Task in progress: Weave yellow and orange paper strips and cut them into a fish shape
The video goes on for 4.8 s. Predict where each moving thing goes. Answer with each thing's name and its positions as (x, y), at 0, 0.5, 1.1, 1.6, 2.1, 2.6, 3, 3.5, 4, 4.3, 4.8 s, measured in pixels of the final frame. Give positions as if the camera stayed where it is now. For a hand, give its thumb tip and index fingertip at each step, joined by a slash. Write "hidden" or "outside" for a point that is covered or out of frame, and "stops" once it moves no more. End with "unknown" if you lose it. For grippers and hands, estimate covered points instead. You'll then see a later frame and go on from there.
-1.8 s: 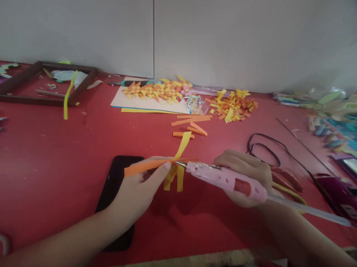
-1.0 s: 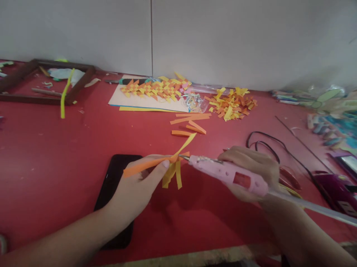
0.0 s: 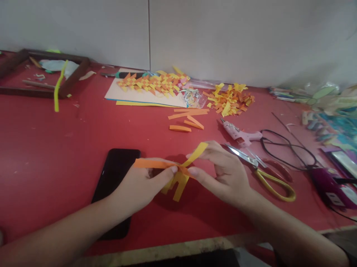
woven yellow and orange paper strips: (180, 174) (180, 174) (178, 175) (182, 175) (190, 173) (195, 169) (194, 168) (188, 169) (187, 169) (186, 164) (188, 174)
left hand: (176, 168)/(180, 171) (178, 166)/(182, 170) (179, 165)/(181, 173) (180, 168)/(182, 167) (154, 164)/(166, 139) (135, 165)/(131, 137) (137, 162)/(135, 139) (135, 163)/(133, 141) (136, 164)/(132, 145) (135, 165)/(132, 144) (186, 167)/(181, 158)
right hand: (189, 169)/(187, 163) (190, 174)/(187, 175) (185, 173)/(184, 177) (188, 167)/(187, 169) (193, 164)/(198, 168) (197, 157)/(200, 161) (197, 157)/(198, 161) (192, 160)/(192, 161) (190, 161)/(190, 162) (192, 156)/(190, 157) (194, 160)/(194, 166)

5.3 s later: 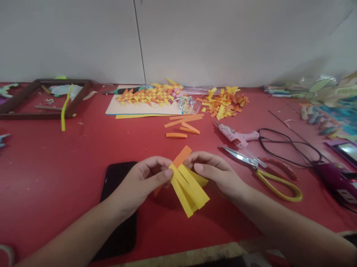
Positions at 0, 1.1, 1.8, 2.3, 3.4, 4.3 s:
woven yellow and orange paper strips: (182, 177) (185, 182) (186, 198) (190, 200) (180, 180) (189, 194)
left hand: (175, 171)/(172, 169) (176, 173)/(175, 170) (185, 190)/(174, 183) (188, 203)/(175, 186) (170, 183)/(167, 185) (171, 165)/(176, 169)
right hand: (193, 167)/(186, 165) (189, 185)/(180, 173) (191, 175)/(178, 175) (190, 178)/(179, 177) (185, 190)/(182, 177) (199, 186)/(193, 200)

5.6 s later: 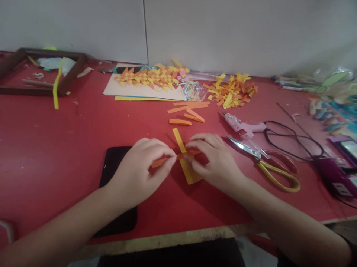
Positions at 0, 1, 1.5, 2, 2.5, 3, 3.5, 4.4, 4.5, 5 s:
woven yellow and orange paper strips: (186, 159) (184, 165) (183, 165) (184, 167) (184, 165) (185, 165) (181, 164) (183, 167) stops
left hand: (172, 153)/(172, 155) (188, 194)/(179, 172) (186, 196)/(181, 169) (181, 179)/(177, 174) (185, 180)/(179, 169) (183, 172)/(179, 170) (168, 163)/(179, 164) (170, 174)/(178, 174) (171, 174)/(180, 173) (169, 176)/(175, 172)
right hand: (188, 155)/(187, 149) (186, 159)/(181, 158) (186, 161)/(181, 158) (189, 168)/(188, 172) (191, 173)/(187, 166) (189, 179)/(187, 165) (181, 182)/(184, 174) (180, 164)/(180, 167) (180, 163)/(181, 167) (183, 155)/(179, 158)

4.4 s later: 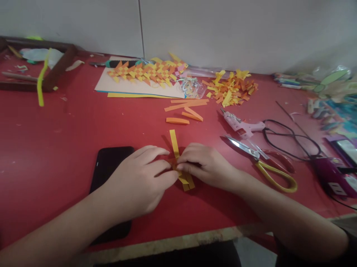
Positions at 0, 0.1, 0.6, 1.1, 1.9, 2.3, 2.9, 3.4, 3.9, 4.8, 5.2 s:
left hand: (166, 177)/(174, 176) (167, 177)/(176, 174) (165, 178)/(171, 174) (164, 169)/(170, 170) (165, 171)/(172, 169) (166, 172)/(173, 167) (162, 174)/(170, 167) (169, 179)/(175, 165) (171, 182)/(179, 166) (171, 183)/(180, 171) (173, 183)/(185, 169)
right hand: (177, 165)/(177, 168) (176, 165)/(177, 168) (179, 156)/(176, 159) (180, 162)/(178, 166) (179, 159)/(178, 160) (176, 157)/(179, 158) (177, 158)/(169, 153) (186, 171)/(182, 163) (188, 172)/(184, 167) (186, 167)/(186, 168) (183, 157)/(183, 159)

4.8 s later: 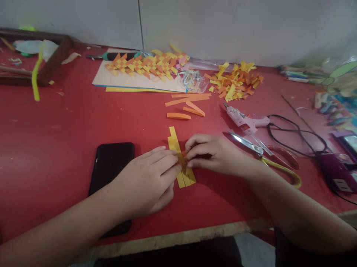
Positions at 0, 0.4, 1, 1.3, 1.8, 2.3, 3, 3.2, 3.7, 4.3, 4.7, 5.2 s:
left hand: (173, 180)/(182, 168) (174, 179)/(186, 165) (178, 181)/(183, 166) (180, 184)/(184, 166) (180, 186)/(184, 165) (180, 187)/(183, 166) (183, 188)/(184, 165) (184, 190)/(184, 166) (173, 164)/(175, 146) (175, 165)/(170, 148) (178, 165)/(171, 154) (176, 162)/(174, 144)
right hand: (187, 164)/(187, 164) (184, 153)/(184, 155) (183, 147)/(182, 150) (202, 160)/(181, 151) (187, 154)/(185, 154) (187, 149)/(185, 151) (187, 151)/(188, 152) (187, 152)/(186, 153) (185, 154)/(188, 148) (189, 168)/(189, 156) (182, 169)/(180, 159) (182, 165)/(186, 160)

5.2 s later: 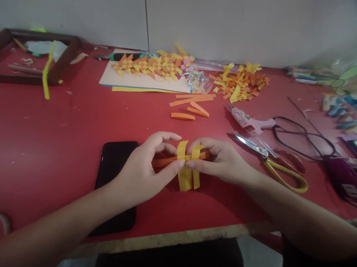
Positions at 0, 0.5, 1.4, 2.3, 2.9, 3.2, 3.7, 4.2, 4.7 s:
orange paper strip: (183, 116) (183, 116) (183, 116) (191, 127) (184, 153) (183, 156) (182, 160) (186, 159) (185, 159)
left hand: (181, 161)/(178, 143) (173, 159)/(173, 132) (193, 192)/(189, 164) (179, 165)/(167, 142) (171, 154)/(165, 166) (164, 161)/(165, 164) (167, 168)/(172, 157) (167, 171)/(176, 165) (180, 179)/(178, 171)
right hand: (186, 165)/(190, 160) (190, 159)/(186, 150) (188, 152)/(185, 137) (210, 136)/(198, 140) (199, 147)/(194, 147) (195, 151)/(190, 151) (194, 156)/(187, 156) (192, 159)/(188, 158) (197, 155)/(197, 155)

